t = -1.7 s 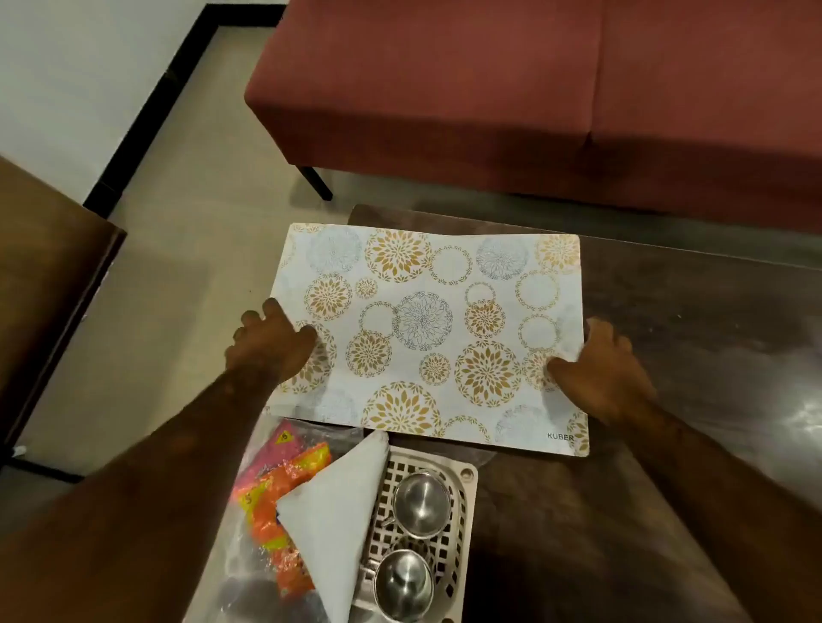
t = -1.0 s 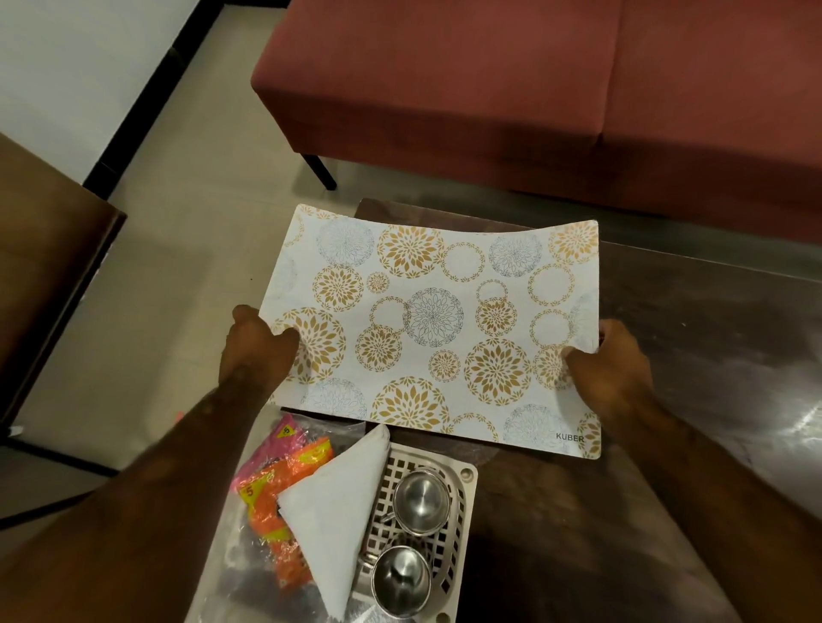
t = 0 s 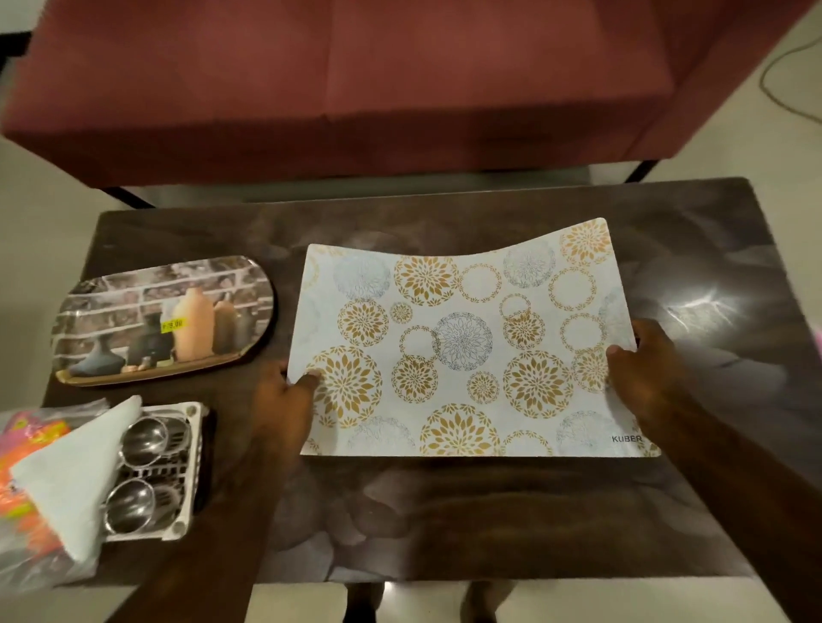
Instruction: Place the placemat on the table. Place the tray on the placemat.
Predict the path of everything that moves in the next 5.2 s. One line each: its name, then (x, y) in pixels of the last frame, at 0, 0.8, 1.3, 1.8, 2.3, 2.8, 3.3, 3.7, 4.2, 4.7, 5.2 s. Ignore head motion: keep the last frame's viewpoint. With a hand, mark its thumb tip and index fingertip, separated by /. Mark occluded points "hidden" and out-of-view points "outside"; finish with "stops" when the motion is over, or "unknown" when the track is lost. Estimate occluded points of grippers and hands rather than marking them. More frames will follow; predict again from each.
white placemat with gold floral pattern: (465, 349) (514, 365) stops
oval tray with vase print: (163, 320) (163, 320) (163, 320) (163, 320) (163, 320) (163, 317) (173, 322) (193, 322) (336, 330) (510, 360) (497, 359)
left hand: (316, 370)/(307, 367) (401, 405)/(366, 375) (464, 446)/(443, 371) (397, 387)/(382, 357) (152, 357)/(159, 346) (69, 343)/(70, 338) (70, 352)/(60, 341) (87, 348)/(88, 343) (237, 351)/(237, 341) (414, 372)/(404, 353) (406, 375)/(399, 362)
right hand: (617, 350)/(610, 331) (651, 392)/(675, 361) (578, 418)/(601, 353) (536, 373)/(545, 329) (338, 331)/(335, 312) (240, 313)/(239, 297) (230, 309)/(269, 281) (259, 308)/(299, 274) (422, 325)/(465, 302) (604, 355)/(638, 334) (581, 350)/(611, 330)

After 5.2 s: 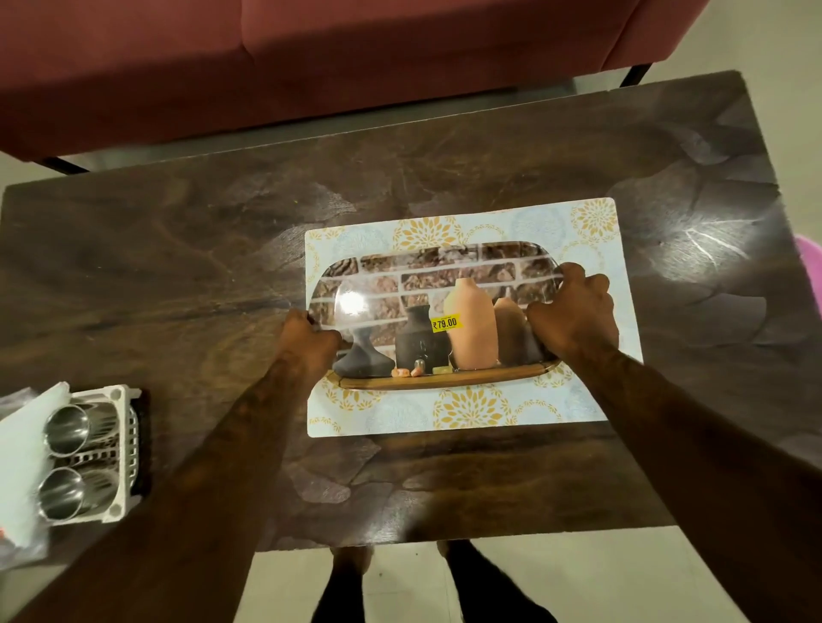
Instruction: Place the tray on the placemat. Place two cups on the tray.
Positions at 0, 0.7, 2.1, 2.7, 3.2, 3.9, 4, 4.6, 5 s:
steel cup: (69, 493) (69, 493) hidden (45, 503) (34, 505) (35, 485) (45, 480) (127, 412) (377, 369)
steel cup: (73, 429) (73, 429) (73, 429) (73, 429) (73, 429) (70, 426) (78, 423) (125, 363) (326, 323)
left hand: (337, 340)/(332, 326) (342, 335)/(318, 288) (63, 512)/(25, 482) (80, 516)/(56, 481) (71, 515)/(63, 483) (83, 471)/(44, 412) (93, 457)/(51, 408) (152, 397)/(123, 336) (340, 367)/(328, 296)
right hand: (525, 298)/(562, 272) (493, 304)/(522, 254) (136, 440)/(118, 387) (90, 508)/(64, 465) (65, 525)/(54, 464) (82, 503)/(74, 442) (92, 498)/(83, 438) (183, 431)/(177, 368) (391, 395)/(402, 334)

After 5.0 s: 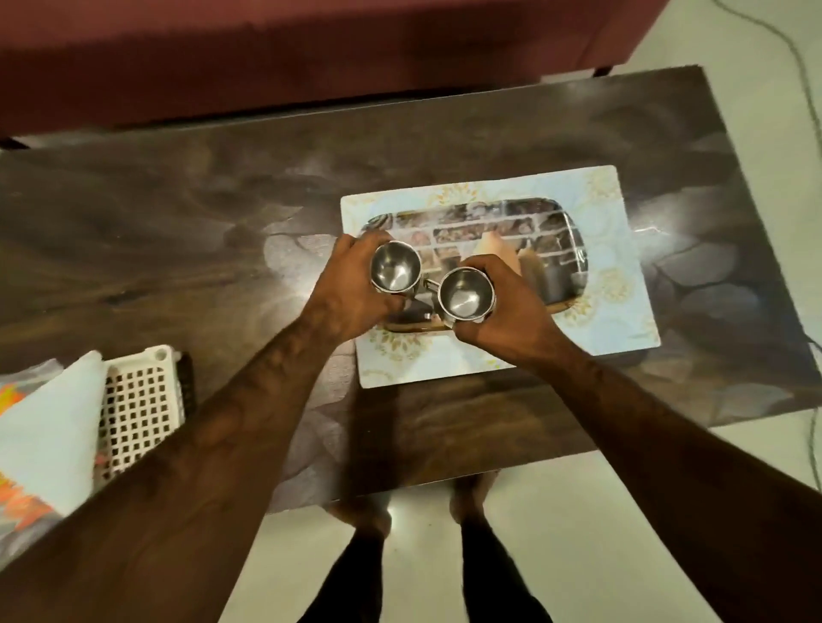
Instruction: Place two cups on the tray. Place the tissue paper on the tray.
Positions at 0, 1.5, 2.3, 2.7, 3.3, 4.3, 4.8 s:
steel cup: (465, 294) (556, 271) stops
steel cup: (396, 267) (549, 209) stops
folded white tissue paper: (54, 430) (54, 430) (54, 430) (54, 430) (54, 430) (83, 413) (105, 385)
left hand: (411, 307)/(395, 243) (554, 241)/(539, 192) (532, 235)/(532, 198) (472, 246)/(477, 197) (218, 319)/(214, 274) (26, 457)/(13, 437) (41, 390)/(25, 379)
right hand: (464, 327)/(469, 273) (553, 291)/(573, 238) (556, 282)/(566, 237) (534, 263)/(526, 226) (282, 306)/(252, 278) (68, 436)/(84, 426) (66, 406)/(77, 388)

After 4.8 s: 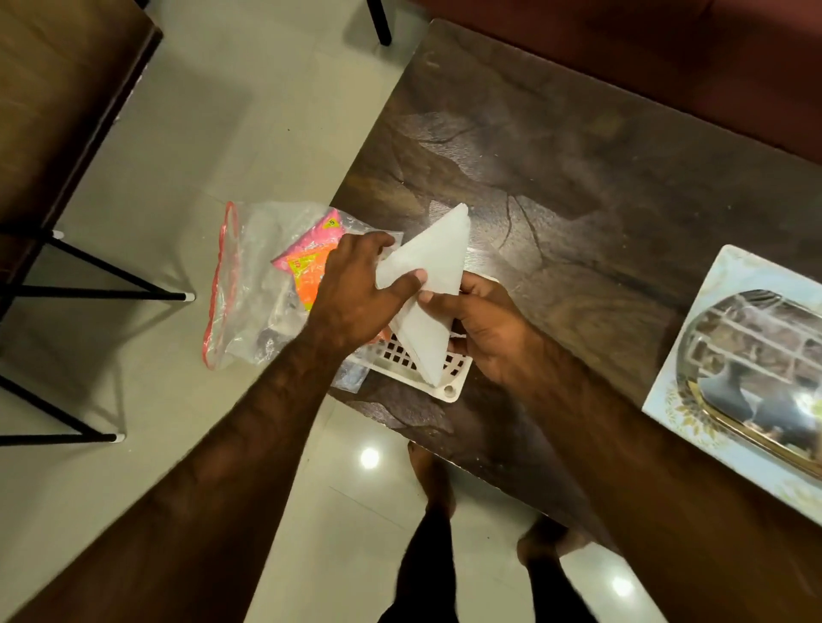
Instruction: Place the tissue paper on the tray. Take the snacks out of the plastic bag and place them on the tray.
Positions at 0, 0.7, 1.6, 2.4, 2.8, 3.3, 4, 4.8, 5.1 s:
folded white tissue paper: (429, 285) (682, 339) (737, 353) (748, 333) stops
clear plastic bag with red zip: (276, 283) (276, 283) (276, 283) (276, 283) (276, 283) (276, 283) (308, 279) (400, 284) (424, 288)
orange and pink snack packets: (312, 259) (312, 259) (312, 259) (312, 259) (312, 259) (312, 259) (348, 282) (421, 335) (423, 301)
left hand: (423, 272)/(399, 248) (672, 310)/(678, 303) (737, 327)/(739, 307) (673, 317)/(676, 295) (457, 284)/(468, 263) (207, 323)/(186, 320) (220, 311)/(221, 303) (398, 297)/(362, 298) (385, 246)/(402, 299)
right hand: (424, 295)/(424, 279) (683, 359)/(682, 338) (758, 388)/(765, 362) (728, 345)/(737, 308) (531, 329)/(519, 299) (384, 334)/(365, 314) (380, 325)/(353, 308) (367, 226)/(357, 232) (505, 219)/(505, 177)

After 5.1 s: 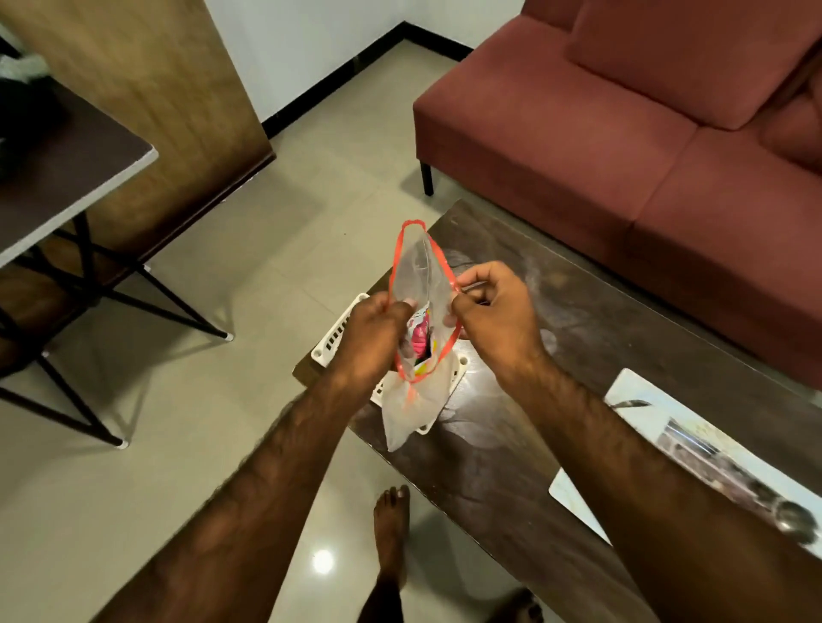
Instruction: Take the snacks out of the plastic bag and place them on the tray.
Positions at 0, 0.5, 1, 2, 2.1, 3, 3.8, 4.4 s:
clear plastic bag with red zip: (421, 337) (518, 380) (631, 493) (564, 480) (557, 482) (449, 541) (424, 448) (496, 443)
orange and pink snack packets: (420, 337) (530, 371) (534, 416) (540, 492) (544, 493) (515, 440) (572, 405) (524, 404)
left hand: (411, 302)/(413, 321) (550, 351)/(529, 359) (685, 410)/(689, 414) (506, 488)/(524, 430) (492, 482)/(512, 435) (449, 476)/(457, 463) (421, 409)/(434, 407) (482, 405)/(481, 390)
right hand: (458, 303)/(457, 286) (563, 376)/(538, 346) (571, 487)/(542, 431) (545, 456)/(532, 444) (550, 451)/(536, 444) (537, 436)/(536, 409) (588, 411)/(595, 397) (561, 379)/(565, 365)

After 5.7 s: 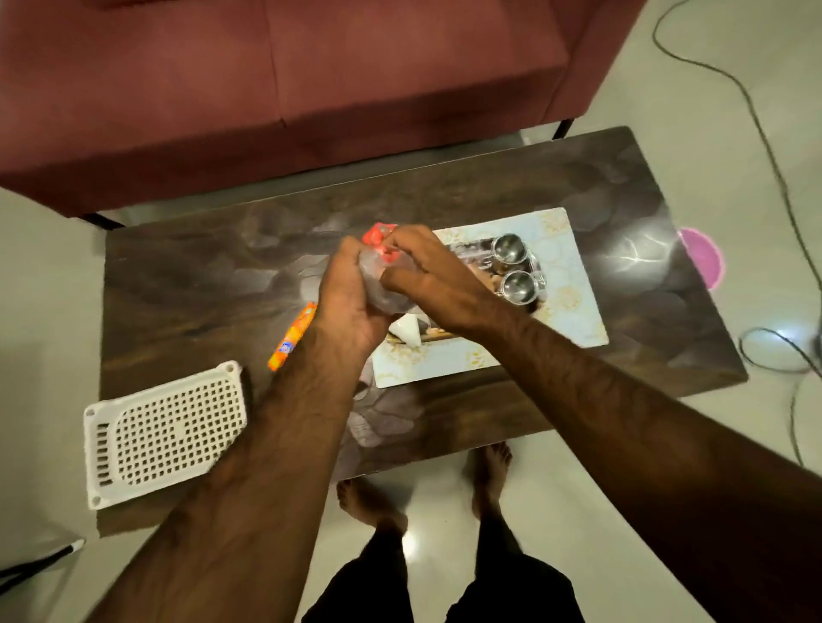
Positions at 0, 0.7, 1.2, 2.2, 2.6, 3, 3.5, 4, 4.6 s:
clear plastic bag with red zip: (384, 270) (748, 270) (812, 286) (764, 240) (722, 255) (722, 255) hidden hidden hidden
orange and pink snack packets: (293, 337) (293, 337) (293, 337) (293, 337) (293, 337) (293, 337) (293, 337) (293, 337) (313, 353)
left hand: (380, 246)/(401, 243) (761, 236)/(776, 257) (813, 254)/(809, 264) (763, 237)/(742, 225) (732, 241)/(715, 231) (766, 228)/(745, 213) (723, 202)/(701, 176) (434, 287)/(419, 259) (294, 363)/(283, 359)
right hand: (391, 281)/(378, 247) (726, 303)/(725, 261) (794, 297)/(814, 265) (757, 254)/(767, 232) (717, 278)/(733, 242) (741, 254)/(762, 218) (712, 216)/(716, 170) (442, 306)/(427, 262) (336, 346)/(322, 324)

